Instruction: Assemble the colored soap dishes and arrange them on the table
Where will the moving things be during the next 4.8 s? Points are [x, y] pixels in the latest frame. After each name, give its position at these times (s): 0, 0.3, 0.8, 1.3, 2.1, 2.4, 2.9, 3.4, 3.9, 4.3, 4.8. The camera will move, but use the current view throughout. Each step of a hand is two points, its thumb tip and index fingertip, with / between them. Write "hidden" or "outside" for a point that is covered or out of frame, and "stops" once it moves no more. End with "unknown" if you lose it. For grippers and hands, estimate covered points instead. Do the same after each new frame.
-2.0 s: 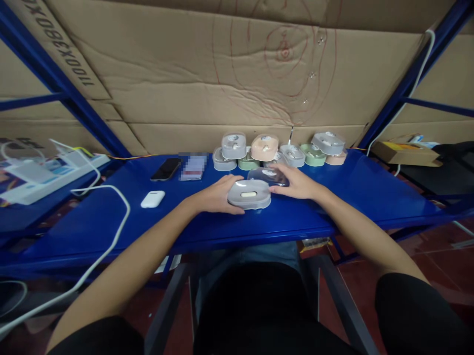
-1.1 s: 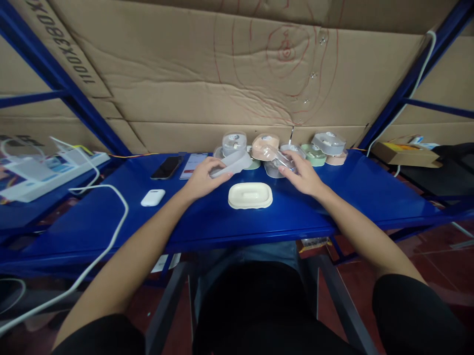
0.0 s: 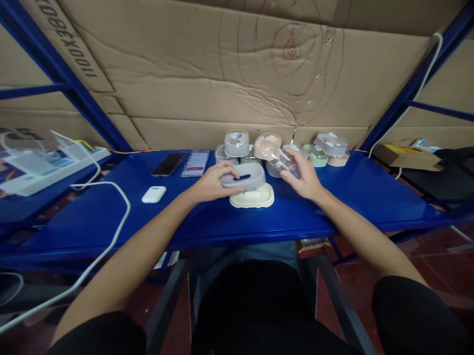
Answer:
clear soap dish lid: [283, 163] [284, 158] [264, 182] [260, 190] [258, 189] [258, 189] [257, 189] [278, 155] [303, 137] [302, 138] [306, 140]
gray soap dish insert: [244, 177] [253, 189] [259, 199] [259, 198] [258, 197] [257, 197] [256, 197] [273, 162] [302, 144] [301, 144] [307, 147]
cream soap dish base: [253, 198] [253, 198] [264, 212] [264, 210] [258, 209] [258, 209] [257, 208] [267, 172] hidden hidden hidden
left hand: [244, 190]/[238, 180] [252, 208]/[251, 190] [257, 216]/[253, 168] [257, 215]/[252, 175] [256, 209]/[254, 178] [254, 208]/[254, 180] [254, 208]/[253, 178] [247, 189]/[243, 159] [247, 187]/[244, 169] [247, 190]/[246, 170] [248, 191]/[247, 172]
right hand: [278, 173]/[279, 151] [281, 169]/[282, 148] [267, 195]/[263, 169] [263, 209]/[254, 181] [261, 208]/[252, 183] [261, 208]/[252, 184] [261, 210]/[252, 181] [277, 178]/[280, 144] [299, 147]/[311, 134] [296, 144]/[311, 134] [243, 139]/[268, 136]

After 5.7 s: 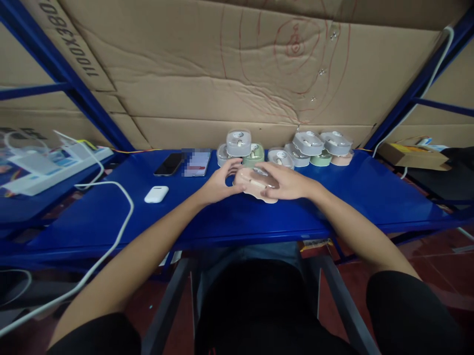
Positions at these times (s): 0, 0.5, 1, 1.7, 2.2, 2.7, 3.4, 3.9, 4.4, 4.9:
clear lid of peach soap dish: [258, 178] [264, 178] [283, 158] [282, 156] [281, 158] [280, 157] [281, 159] [269, 170] [257, 185] [257, 186]
peach soap dish insert: [255, 185] [257, 193] [259, 188] [236, 163] [238, 171] [256, 188] [260, 190] [258, 191] stops
cream base of peach soap dish: [261, 198] [260, 209] [259, 202] [259, 202] [259, 202] [259, 202] [263, 206] stops
left hand: [247, 188]/[244, 162] [250, 212]/[252, 166] [253, 203]/[253, 192] [239, 175]/[230, 172] [240, 179]/[229, 179] [250, 204]/[248, 193] [253, 207]/[258, 190] [250, 208]/[252, 169] stops
right hand: [261, 192]/[250, 166] [268, 194]/[255, 167] [282, 168]/[277, 150] [277, 170]/[280, 149] [275, 173]/[283, 152] [276, 171]/[283, 152] [275, 171]/[283, 152] [270, 186]/[260, 160] [264, 201]/[249, 175] [264, 204]/[247, 177]

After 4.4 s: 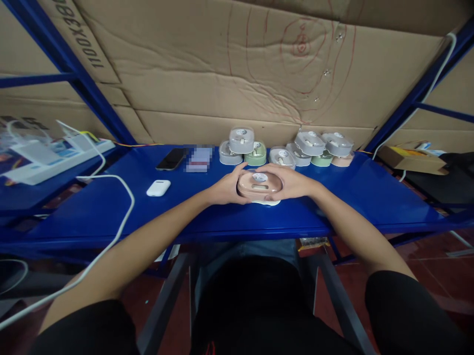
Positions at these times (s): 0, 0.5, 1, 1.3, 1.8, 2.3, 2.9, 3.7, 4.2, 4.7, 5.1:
clear lid of peach soap dish: [260, 181] [260, 183] [256, 183] [257, 172] [253, 182] [254, 181] [244, 167] stops
peach soap dish insert: [259, 189] [260, 189] [256, 190] [256, 179] [254, 189] [255, 188] [246, 174] [240, 171] stops
cream base of peach soap dish: [265, 203] [266, 202] [258, 201] [258, 191] [259, 200] [261, 199] [251, 183] hidden hidden hidden hidden
clear soap dish lid: [282, 156] [282, 156] [282, 156] [282, 156] [282, 156] [280, 156] [279, 164] [267, 184] [287, 160] [287, 162] [284, 169]
gray soap dish insert: [282, 162] [282, 162] [282, 162] [282, 162] [282, 162] [279, 163] [280, 171] [268, 196] [271, 193] [250, 153] [242, 160]
cream soap dish base: hidden hidden hidden hidden hidden hidden [282, 181] [268, 209] [272, 209] stops
left hand: [250, 203]/[252, 162] [250, 204]/[254, 163] [248, 203]/[252, 165] [249, 194]/[246, 153] [246, 202]/[252, 170] [246, 203]/[251, 169] [236, 185]/[239, 162] [256, 215]/[259, 170] [256, 210]/[265, 197] [240, 170]/[240, 161] [238, 172]/[235, 166]
right hand: [265, 199]/[252, 172] [266, 202]/[250, 174] [263, 208]/[249, 171] [261, 197]/[251, 160] [263, 189]/[258, 166] [271, 169]/[286, 156] [274, 180]/[285, 159] [273, 207]/[257, 173] [282, 176]/[285, 155] [283, 175]/[286, 158] [280, 185]/[280, 165]

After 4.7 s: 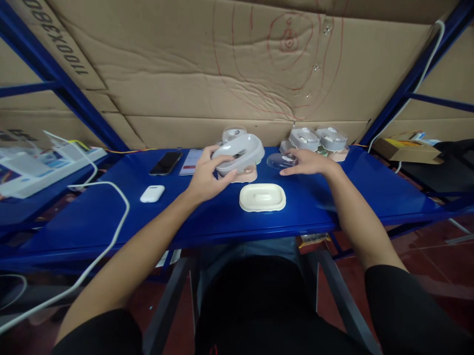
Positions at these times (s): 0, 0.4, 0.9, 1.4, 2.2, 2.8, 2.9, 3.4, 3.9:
clear soap dish lid: [281, 161] [279, 168] [276, 169] [285, 152] [280, 157] [267, 179] [263, 185] [258, 188] [258, 190]
gray soap dish insert: [238, 155] [233, 161] [233, 157] [264, 189] [265, 196] [263, 197] [262, 196] [257, 197] [256, 198]
cream soap dish base: [262, 197] [262, 197] [262, 197] [262, 197] [262, 197] [262, 197] [262, 197] [270, 209] [259, 209]
left hand: [234, 172]/[234, 162] [233, 173]/[230, 167] [234, 171]/[231, 163] [255, 207]/[260, 194] [251, 213]/[261, 188] [252, 214]/[255, 169] [252, 212]/[251, 166] [253, 212]/[253, 166] [251, 212]/[255, 169]
right hand: [278, 174]/[281, 156] [276, 184]/[275, 163] [276, 184]/[272, 161] [279, 167]/[285, 147] [276, 173]/[279, 153] [270, 198]/[259, 167] [267, 205]/[255, 175] [261, 208]/[247, 178] [260, 210]/[249, 178]

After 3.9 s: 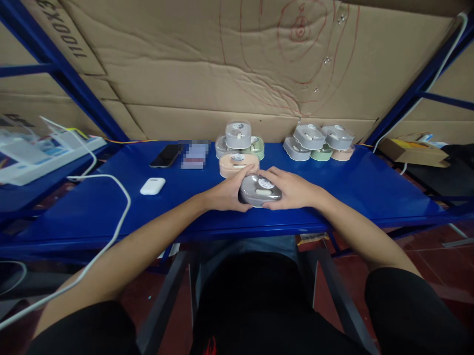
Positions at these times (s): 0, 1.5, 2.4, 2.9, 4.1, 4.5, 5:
clear lid of peach soap dish: [239, 161] [245, 168] [253, 172] [252, 172] [291, 129] [288, 132] [288, 132]
peach soap dish insert: [236, 167] [247, 173] [254, 177] [253, 179] [296, 135] [288, 138] [288, 138]
clear soap dish lid: [261, 186] [275, 147] stops
gray soap dish insert: [259, 194] [275, 154] stops
clear soap dish lid: [238, 131] [238, 131] [238, 131] [234, 127] [331, 113] [283, 142] [262, 175]
gray soap dish insert: [238, 139] [238, 139] [238, 139] [233, 134] [323, 115] [273, 148] [260, 183]
cream soap dish base: hidden hidden hidden hidden [311, 112] [262, 157] [259, 194]
left hand: [253, 208]/[258, 165] [243, 188]/[233, 163] [253, 192]/[245, 161] [251, 194]/[251, 166] [298, 139]/[280, 125] [251, 146]/[252, 150] [255, 192]/[252, 157]
right hand: [263, 207]/[252, 174] [283, 161]/[283, 156] [243, 143]/[256, 132] [220, 136]/[233, 128] [312, 125]/[330, 106] [278, 167]/[270, 135] [271, 197]/[251, 165]

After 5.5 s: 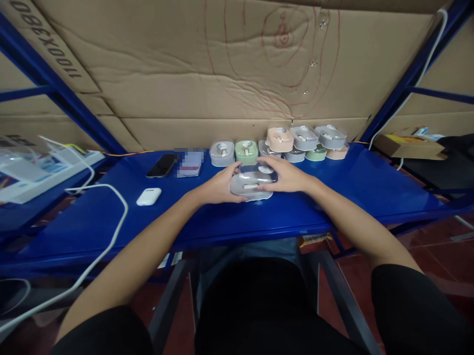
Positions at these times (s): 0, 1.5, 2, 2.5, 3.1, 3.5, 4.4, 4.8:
clear soap dish lid: [257, 175] [276, 173] [277, 173] [272, 164] [253, 181] stops
gray soap dish insert: [250, 186] [231, 169] [249, 181] [260, 187] [253, 189] stops
cream soap dish base: [255, 198] [245, 188] [245, 188] [266, 201] [261, 200] hidden hidden hidden
left hand: [245, 200]/[246, 164] [235, 178]/[226, 177] [249, 197]/[247, 173] [258, 209]/[250, 162] [252, 205]/[247, 165] [252, 204]/[249, 173] [247, 205]/[248, 169] [250, 202]/[250, 171]
right hand: [257, 191]/[252, 163] [277, 188]/[276, 167] [276, 188]/[276, 166] [266, 181]/[264, 152] [253, 199]/[246, 172] [252, 198]/[245, 173] [252, 200]/[243, 172] [254, 201]/[243, 170]

